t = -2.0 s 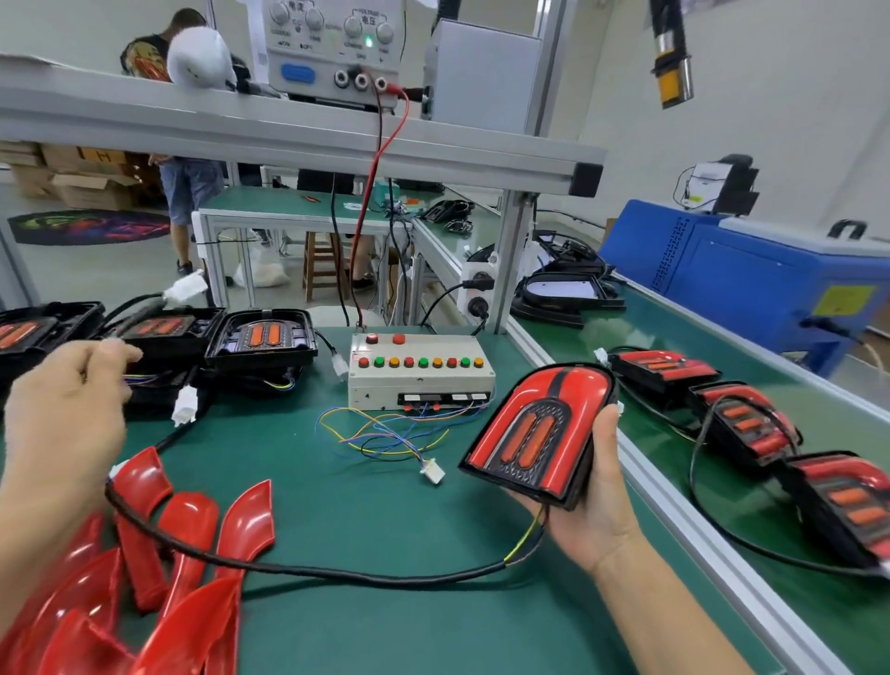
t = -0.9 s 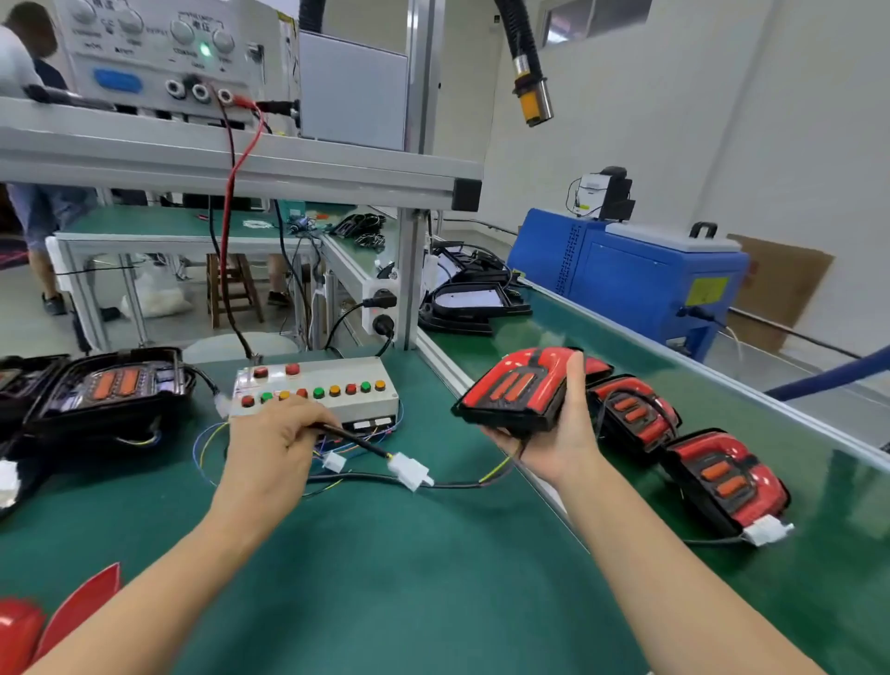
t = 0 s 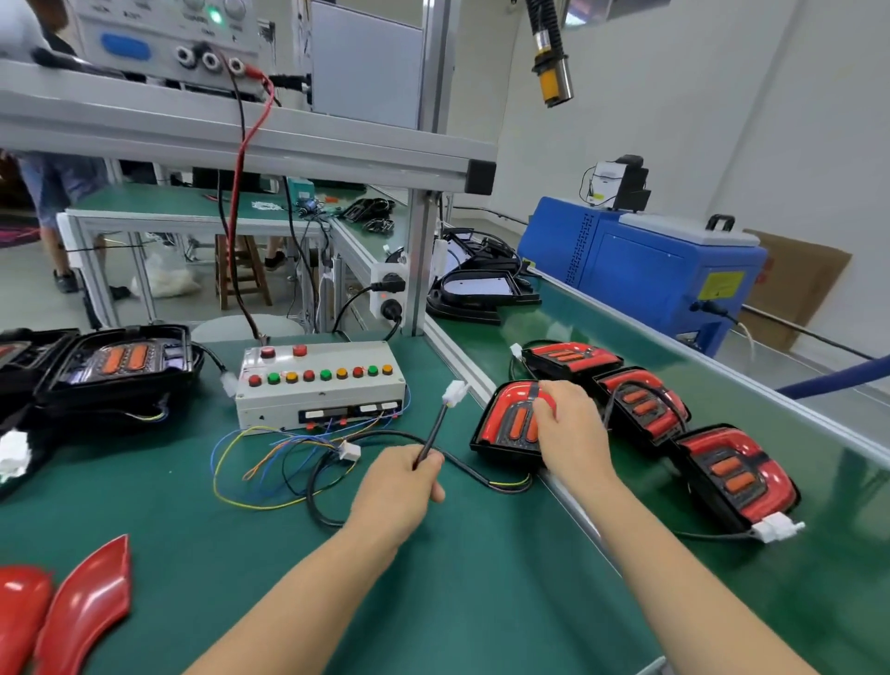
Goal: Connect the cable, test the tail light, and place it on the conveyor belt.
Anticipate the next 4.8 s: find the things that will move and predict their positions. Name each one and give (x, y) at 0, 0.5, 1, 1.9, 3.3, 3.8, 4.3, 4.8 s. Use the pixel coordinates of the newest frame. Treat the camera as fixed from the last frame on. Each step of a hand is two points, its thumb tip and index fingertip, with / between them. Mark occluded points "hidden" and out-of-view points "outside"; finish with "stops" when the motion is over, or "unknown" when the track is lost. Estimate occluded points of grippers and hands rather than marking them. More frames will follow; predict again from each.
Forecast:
red tail light with black cable: (517, 422) (527, 423) (527, 423) (527, 423) (527, 423) (524, 421) (521, 418) (476, 412)
white test connector with coloured wires: (349, 451) (349, 451) (350, 469) (359, 429) (370, 466) (382, 484) stops
left hand: (432, 448)/(440, 488) (453, 476)/(452, 498) (322, 445)/(338, 440) (341, 425)/(362, 413) (263, 417)/(276, 378) (249, 435)/(258, 380) (245, 432)/(248, 379) (345, 494)/(336, 479)
right hand: (543, 398)/(537, 397) (458, 391)/(440, 396) (426, 410)/(414, 423) (388, 430)/(382, 435) (385, 474)/(381, 474) (551, 406)/(596, 386) (542, 424)/(538, 429) (497, 431)/(485, 422)

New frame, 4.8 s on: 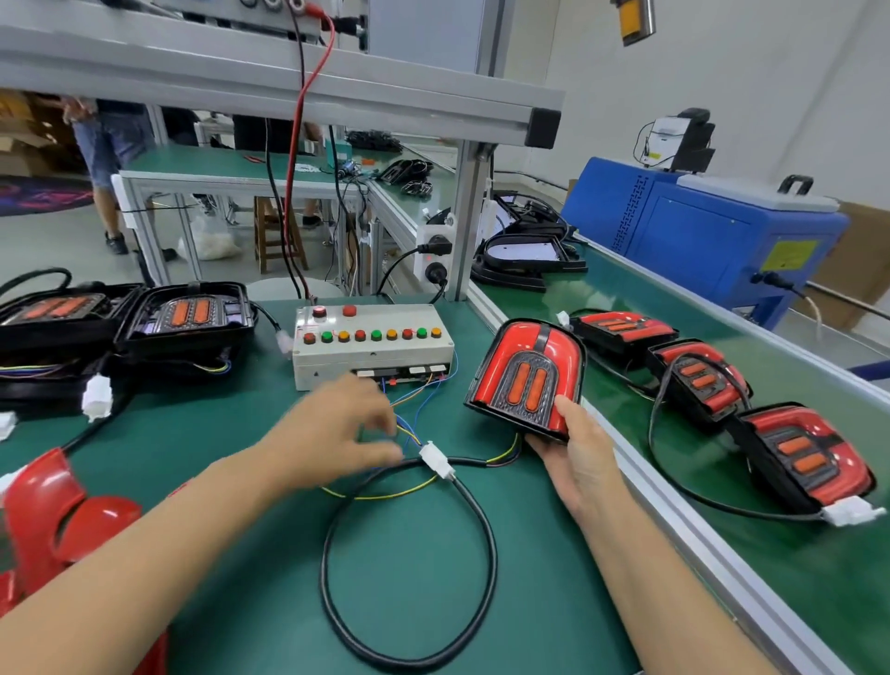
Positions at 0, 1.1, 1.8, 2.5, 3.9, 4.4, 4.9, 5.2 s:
red tail light with black cable: (527, 377) (494, 387) (492, 388) (492, 389) (500, 387) stops
left hand: (401, 450)/(391, 436) (294, 379)/(298, 324) (295, 358)/(309, 328) (401, 358)/(413, 310) (420, 378)/(420, 321) (429, 377)/(420, 323) (436, 370)/(420, 322) (437, 369)/(423, 319)
right hand: (548, 398)/(536, 388) (539, 393)/(502, 392) (545, 393)/(507, 389) (545, 394)/(504, 391) (556, 393)/(515, 389) stops

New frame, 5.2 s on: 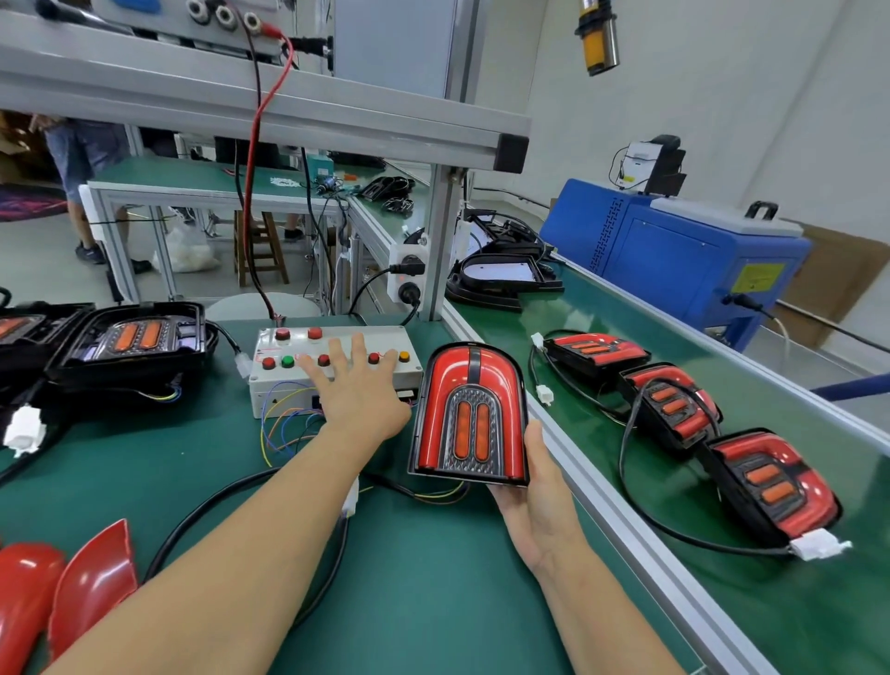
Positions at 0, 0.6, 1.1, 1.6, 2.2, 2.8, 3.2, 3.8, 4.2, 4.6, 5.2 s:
red tail light with black cable: (470, 413) (470, 414) (470, 414) (468, 415) (466, 425) (464, 424) (461, 431) stops
white test connector with coloured wires: (352, 491) (352, 491) (352, 491) (352, 491) (352, 491) (348, 463) (370, 452) (361, 458) (358, 454) (351, 456) (361, 444)
left hand: (404, 395)/(390, 342) (392, 398)/(392, 345) (391, 399)/(392, 343) (379, 372)/(387, 332) (359, 491)/(319, 488) (348, 508)/(344, 490) (365, 479)/(375, 461) (352, 484)/(373, 468) (354, 471)/(338, 471) (353, 447)/(339, 450) (365, 447)/(359, 422)
right hand: (526, 423)/(487, 418) (528, 424)/(491, 418) (529, 423)/(490, 420) (524, 419)/(483, 416) (508, 425)/(481, 424) (514, 431)/(524, 423) (395, 459)/(383, 428) (359, 459)/(340, 435) (354, 461)/(343, 432) (354, 441)/(344, 433) (365, 428)/(364, 407)

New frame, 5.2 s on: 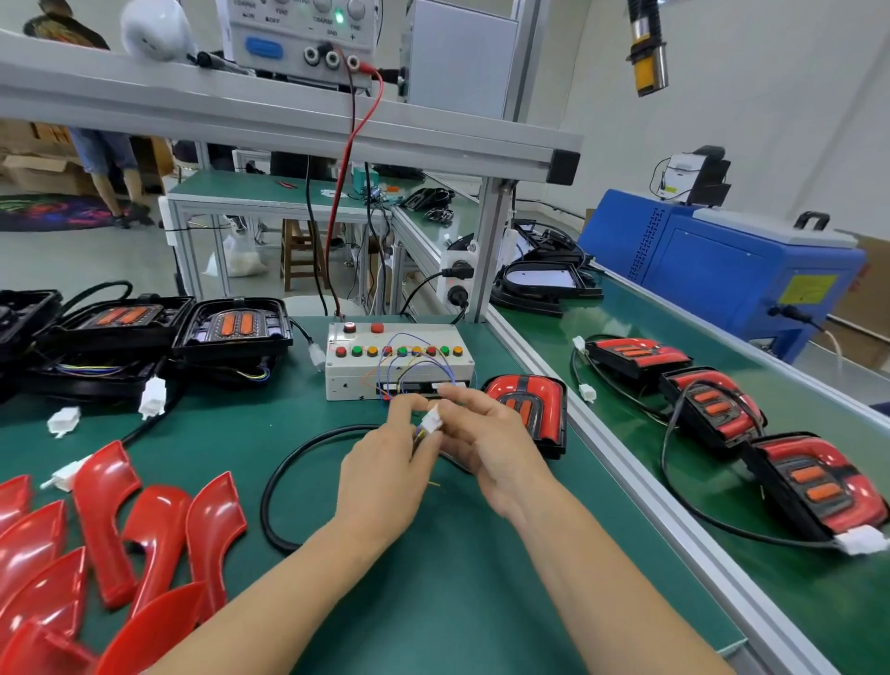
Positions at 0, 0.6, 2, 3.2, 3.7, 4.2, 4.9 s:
red tail light with black cable: (524, 412) (524, 412) (524, 412) (524, 412) (519, 412) (535, 416) (543, 418)
white test connector with coloured wires: (432, 419) (438, 403) (410, 422) (409, 430) stops
left hand: (435, 421)/(430, 401) (406, 407)/(434, 372) (402, 411)/(407, 415) (482, 541)/(453, 512) (455, 610)/(452, 596) (483, 356)/(503, 364) (536, 376)/(550, 360)
right hand: (434, 406)/(433, 389) (435, 438)/(423, 434) (421, 432)/(425, 448) (541, 414)/(555, 388) (529, 420)/(532, 433) (546, 434)/(542, 433) (552, 432)/(544, 430)

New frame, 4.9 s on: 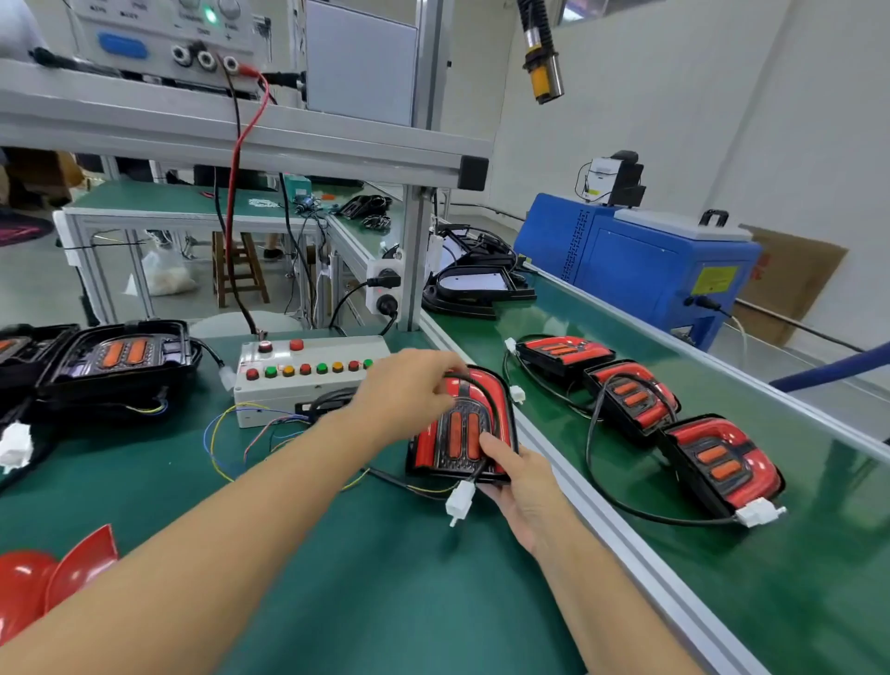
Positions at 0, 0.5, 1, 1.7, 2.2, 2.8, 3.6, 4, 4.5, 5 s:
red tail light with black cable: (462, 427) (515, 390) (531, 384) (614, 380) (663, 372) (662, 385) (666, 388) (641, 391) stops
left hand: (452, 385)/(467, 367) (398, 424)/(393, 401) (426, 430)/(418, 400) (590, 383)/(553, 355) (644, 381)/(588, 357) (651, 409)/(611, 363) (551, 446)/(555, 407) (476, 445)/(473, 389) (349, 474)/(341, 408) (221, 470)/(218, 395)
right hand: (476, 440)/(469, 437) (530, 409)/(525, 404) (547, 406)/(544, 402) (622, 389)/(646, 390) (666, 377)/(709, 395) (681, 383)/(735, 391) (633, 381)/(638, 360) (513, 405)/(515, 383) (375, 450)/(377, 407) (255, 457)/(255, 420)

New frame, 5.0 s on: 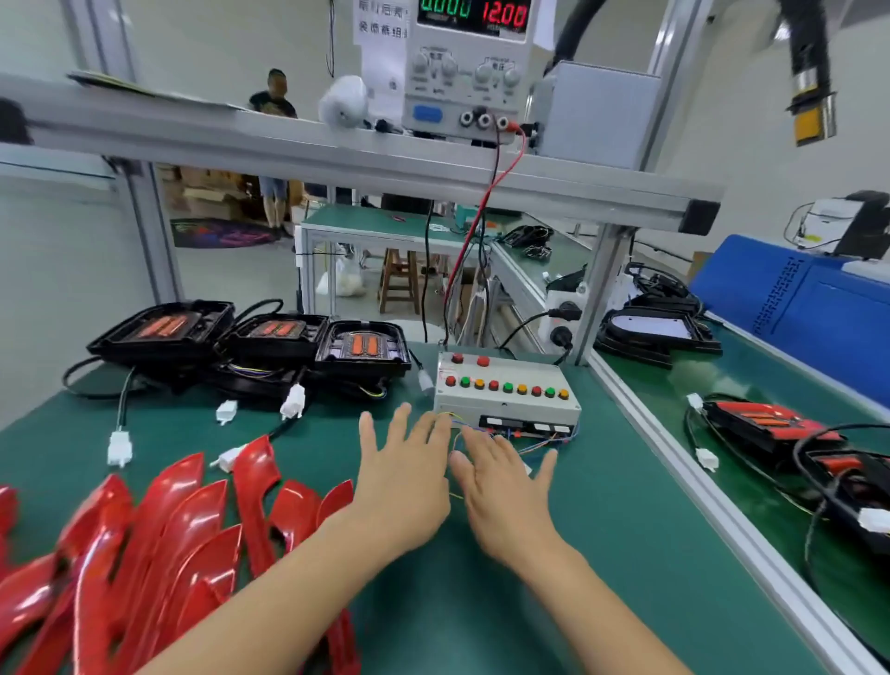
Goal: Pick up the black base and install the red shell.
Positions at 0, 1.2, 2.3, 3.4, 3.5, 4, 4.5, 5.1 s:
black tail light base with orange strips: (363, 349) (375, 352) (470, 395) (556, 469) (558, 480) (593, 523) (578, 494) (570, 501)
left hand: (437, 459)/(441, 395) (335, 359)/(350, 345) (324, 431)/(355, 368) (320, 459)/(338, 463) (314, 500)/(333, 493) (456, 480)/(497, 459) (446, 497)/(471, 484) (458, 421)/(466, 377)
right hand: (461, 456)/(460, 423) (407, 399)/(419, 378) (476, 400)/(459, 400) (577, 476)/(553, 475) (579, 486)/(559, 473) (619, 533)/(603, 509) (604, 495)/(590, 484) (568, 435)/(582, 411)

